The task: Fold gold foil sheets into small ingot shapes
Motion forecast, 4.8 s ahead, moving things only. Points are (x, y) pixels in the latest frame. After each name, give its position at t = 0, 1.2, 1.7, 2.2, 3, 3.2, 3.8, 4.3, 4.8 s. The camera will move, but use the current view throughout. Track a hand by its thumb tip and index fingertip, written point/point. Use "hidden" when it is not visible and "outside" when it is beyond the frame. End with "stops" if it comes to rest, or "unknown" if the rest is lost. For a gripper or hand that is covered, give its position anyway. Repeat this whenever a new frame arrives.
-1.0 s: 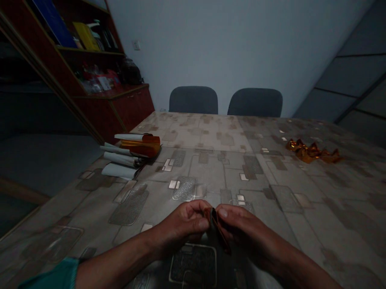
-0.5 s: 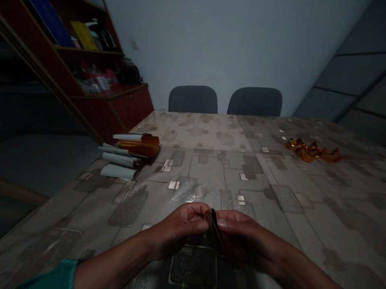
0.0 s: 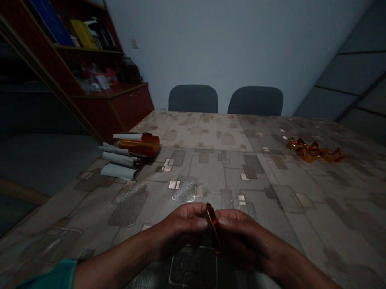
gold foil ingot: (213, 227) (212, 221) (212, 231) (212, 232) (212, 236) (212, 234) (211, 235) (209, 230) (210, 231)
left hand: (211, 222)/(210, 226) (212, 220)/(223, 223) unknown
right hand: (217, 223)/(212, 232) (215, 216)/(208, 228) (216, 221)/(207, 226) (216, 225)/(208, 230) (217, 229)/(217, 228) (216, 232)/(218, 225) (218, 228)/(223, 225) (216, 226)/(219, 218) (213, 234)/(217, 218)

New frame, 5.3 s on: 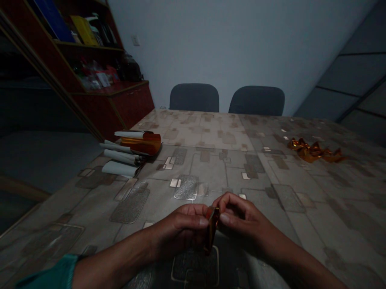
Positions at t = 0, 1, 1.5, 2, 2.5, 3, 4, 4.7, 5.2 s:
gold foil ingot: (212, 228) (214, 233) (211, 233) (211, 229) (210, 225) (210, 223) (211, 222) (214, 218) (213, 217)
left hand: (211, 225)/(216, 223) (213, 227)/(213, 226) (218, 228)/(205, 224) (216, 222)/(210, 218) (216, 219)/(209, 213) (215, 217)/(205, 209) (217, 217)/(206, 207) (210, 210)/(209, 205) (212, 210)/(213, 200)
right hand: (222, 217)/(222, 215) (219, 223)/(218, 225) (217, 223)/(216, 225) (216, 219)/(218, 224) (217, 215)/(216, 222) (216, 212)/(214, 219) (210, 217)/(214, 214) (212, 215)/(215, 210) (211, 214)/(218, 209)

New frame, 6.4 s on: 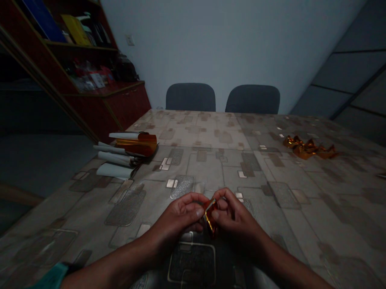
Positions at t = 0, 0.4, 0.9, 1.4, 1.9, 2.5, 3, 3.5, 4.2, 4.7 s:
left hand: (206, 209)/(208, 204) (202, 205)/(204, 202) (202, 209)/(205, 201) (204, 208)/(208, 201) (203, 209)/(204, 201) (206, 217)/(209, 208) (208, 222)/(208, 209) (208, 223)/(209, 211) (202, 217)/(206, 201) (201, 214)/(202, 207)
right hand: (211, 209)/(215, 206) (214, 210)/(214, 205) (212, 211)/(209, 200) (210, 213)/(210, 200) (211, 220)/(209, 205) (211, 222)/(212, 211) (207, 224)/(211, 214) (204, 227)/(211, 215) (214, 216)/(212, 205) (214, 213)/(206, 201)

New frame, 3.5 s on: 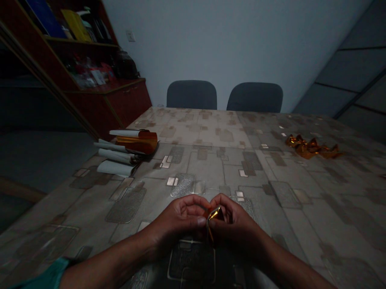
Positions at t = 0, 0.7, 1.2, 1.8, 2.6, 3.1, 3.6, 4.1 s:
gold foil ingot: (212, 221) (206, 216) (207, 213) (206, 221) (204, 221) (203, 222) (203, 223) (204, 208)
left hand: (208, 222)/(209, 209) (202, 215)/(207, 199) (201, 213)/(202, 206) (207, 219)/(199, 213) (206, 221)/(200, 214) (204, 222)/(200, 214) (203, 222)/(198, 214) (202, 200)/(201, 202)
right hand: (204, 226)/(211, 214) (215, 215)/(212, 204) (214, 212)/(207, 200) (212, 215)/(206, 203) (212, 219)/(204, 209) (208, 228)/(207, 215) (211, 236)/(208, 218) (212, 236)/(205, 191)

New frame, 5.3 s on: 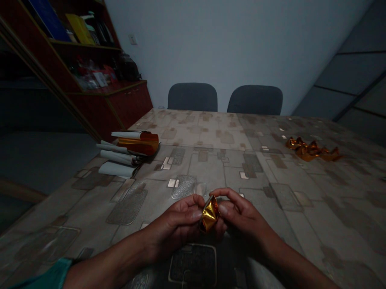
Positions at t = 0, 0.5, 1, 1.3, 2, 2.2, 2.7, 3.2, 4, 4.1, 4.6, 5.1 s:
gold foil ingot: (209, 214) (209, 213) (212, 204) (210, 202) (211, 202) (209, 201) (208, 202) (210, 204) (211, 209) (213, 214) stops
left hand: (204, 214)/(209, 209) (204, 212)/(205, 207) (201, 200)/(202, 196) (206, 208)/(200, 195) (210, 209)/(202, 196) (209, 208)/(203, 194) (208, 206)/(202, 193) (209, 208)/(203, 195) (206, 209)/(208, 192) (207, 213)/(209, 194) (210, 215)/(213, 198) (210, 215)/(213, 200)
right hand: (218, 208)/(210, 197) (217, 211)/(215, 204) (218, 204)/(224, 204) (215, 209)/(222, 207) (211, 210)/(219, 209) (210, 213)/(219, 212) (211, 214)/(216, 208) (208, 215)/(216, 212) (222, 204)/(212, 208) (218, 210)/(211, 209) (214, 216)/(214, 210) (216, 215)/(215, 208)

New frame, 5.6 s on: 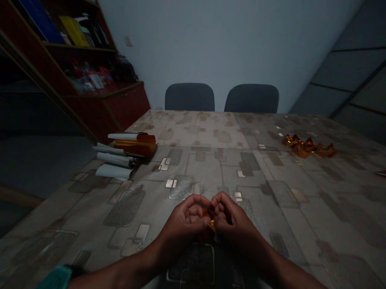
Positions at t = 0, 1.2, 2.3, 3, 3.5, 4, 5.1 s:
gold foil ingot: (210, 220) (213, 207) (211, 207) (215, 202) (251, 173) (335, 163) (308, 154)
left hand: (213, 218)/(209, 207) (208, 215)/(203, 206) (208, 213)/(206, 205) (203, 204)/(202, 196) (197, 199)/(198, 195) (198, 202)/(201, 200) (144, 160)/(149, 156)
right hand: (208, 218)/(212, 213) (214, 222)/(206, 199) (210, 223)/(201, 203) (216, 212)/(209, 201) (246, 177)/(246, 171) (323, 162)/(329, 167) (242, 173)/(240, 173)

